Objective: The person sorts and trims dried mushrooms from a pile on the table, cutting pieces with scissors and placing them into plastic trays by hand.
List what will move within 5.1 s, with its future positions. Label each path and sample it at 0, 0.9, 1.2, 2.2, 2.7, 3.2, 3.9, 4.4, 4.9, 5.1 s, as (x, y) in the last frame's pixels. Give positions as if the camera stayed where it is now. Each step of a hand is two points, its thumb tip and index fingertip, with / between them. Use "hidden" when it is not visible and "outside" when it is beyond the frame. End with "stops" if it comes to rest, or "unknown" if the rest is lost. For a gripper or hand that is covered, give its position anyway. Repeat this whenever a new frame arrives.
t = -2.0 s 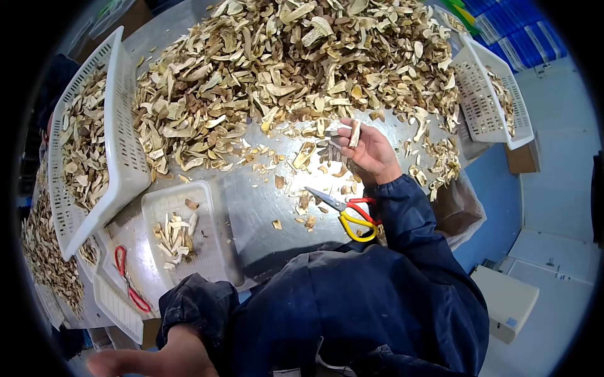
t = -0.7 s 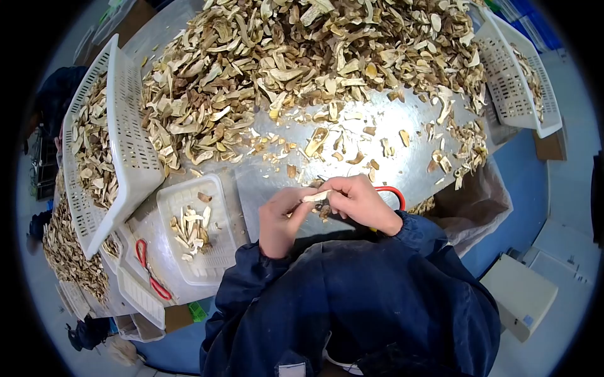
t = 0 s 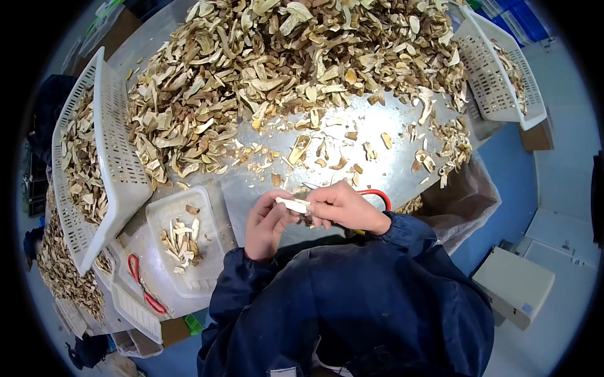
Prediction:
long pale mushroom slice: (293, 205) (284, 220) hidden hidden hidden hidden hidden hidden hidden hidden
thin tan mushroom slice: hidden hidden hidden (315, 138) (299, 189) (300, 200) hidden hidden hidden hidden
left hand: (281, 203)/(288, 194) (280, 200)/(292, 193) (292, 198)/(299, 200) (285, 198)/(291, 185) (299, 198)/(304, 199) (297, 203)/(297, 200) (266, 188)/(277, 177) (270, 195)/(275, 194) stops
right hand: (310, 207)/(311, 218) (351, 147)/(343, 160) (308, 188)/(310, 199) (319, 142)/(319, 142) (306, 193)/(306, 189) (304, 202)/(308, 202) (288, 158)/(291, 151) (321, 116)/(319, 110) (323, 122)/(315, 118) (318, 123)/(314, 128)

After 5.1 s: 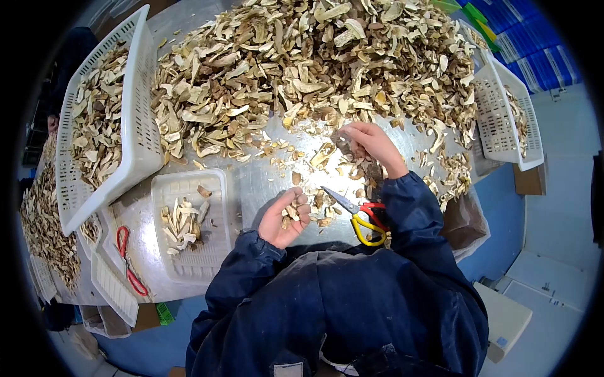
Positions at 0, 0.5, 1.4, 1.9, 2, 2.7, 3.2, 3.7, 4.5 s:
handful of dried mushroom pieces: (291, 214) (290, 215) (292, 216) (291, 217) (291, 218) (291, 220) (303, 203) (306, 210) (309, 216)
cream mushroom slice: hidden (345, 105) (351, 104) (311, 175) (307, 184) hidden hidden hidden hidden
short white mushroom slice: hidden hidden hidden hidden hidden (355, 117) (316, 182) (330, 195) (324, 203)
left hand: (291, 191)/(297, 191) (291, 193)/(297, 193) (293, 194)/(299, 195) (302, 187)/(304, 178) (302, 188)/(303, 181) (292, 200)/(297, 201) (313, 192)/(319, 182) (316, 192)/(324, 192) (314, 195)/(320, 196)
right hand: (348, 133)/(342, 137) (345, 105)/(347, 114) (352, 101)/(352, 103) (317, 173)/(314, 177) (310, 188)/(308, 191) (359, 121)/(358, 115) (331, 187)/(334, 179) (335, 197)/(333, 201) (334, 202)/(337, 206)

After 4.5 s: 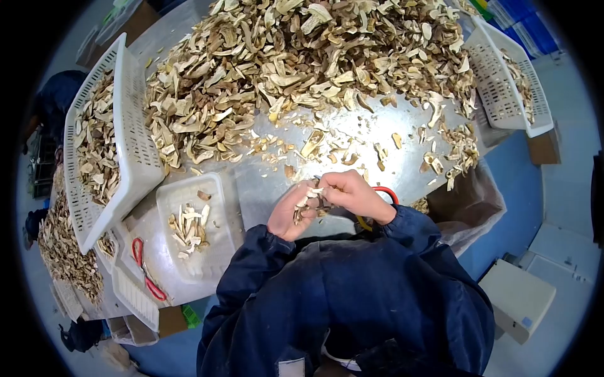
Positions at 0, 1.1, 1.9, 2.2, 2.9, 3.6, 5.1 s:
handful of dried mushroom pieces: (301, 207) (188, 235) hidden hidden hidden hidden hidden
pale mushroom piece: hidden (342, 123) (342, 178) (379, 167) hidden hidden hidden
handful of dried mushroom pieces: hidden hidden hidden hidden hidden (283, 180) (313, 200)
left hand: (304, 186)/(311, 186) (198, 229)/(191, 219) (334, 185)/(332, 178) (346, 176)/(353, 172) (345, 140)/(350, 133) (276, 153)/(288, 144) (316, 175)/(321, 170)
right hand: (323, 191)/(327, 195) (344, 131)/(345, 121) (342, 181)/(339, 180) (381, 167)/(378, 172) (365, 126)/(370, 124) (391, 111)/(376, 102) (325, 183)/(334, 186)

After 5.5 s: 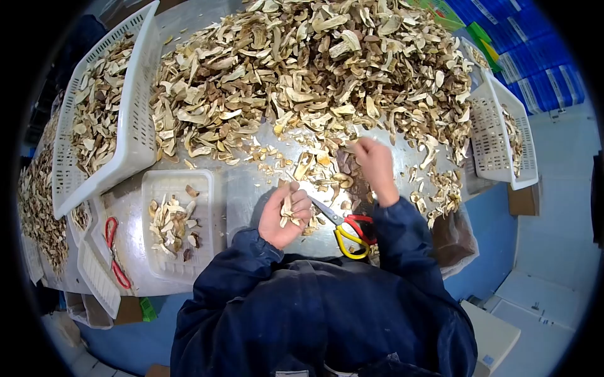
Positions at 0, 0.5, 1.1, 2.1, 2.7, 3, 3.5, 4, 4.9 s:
handful of dried mushroom pieces: (287, 211) (285, 210) hidden (285, 213) (278, 218) (275, 221) (268, 225) (262, 223) (268, 219)
small white mushroom piece: hidden hidden hidden (323, 154) (319, 204) (308, 209) hidden hidden hidden
right hand: (352, 148)/(355, 150) (386, 141)/(380, 143) (365, 137)/(361, 140) (327, 160)/(329, 155) (324, 200)/(327, 203) (312, 200)/(316, 208) (326, 137)/(333, 136) (316, 145)/(323, 144) (340, 126)/(339, 123)

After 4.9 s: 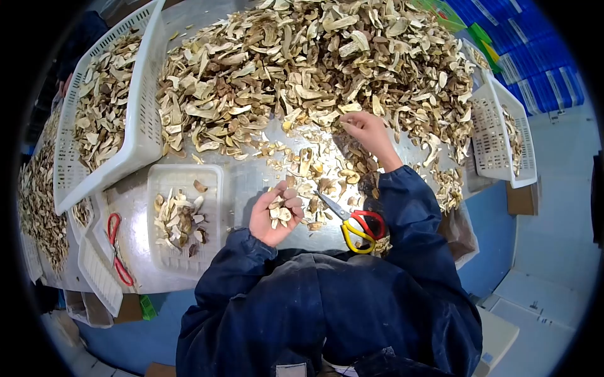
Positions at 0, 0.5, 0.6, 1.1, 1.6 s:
handful of dried mushroom pieces: (279, 213) (282, 214) (284, 214) (288, 213) (295, 213)
left hand: (272, 192)/(281, 184) (278, 193)/(286, 186) (279, 193)/(287, 186) (284, 191)/(295, 184) (289, 195)/(299, 188)
right hand: (348, 123)/(347, 121) (378, 121)/(374, 123) (381, 121)/(378, 124) (348, 145)/(347, 140) (353, 171)/(357, 163)

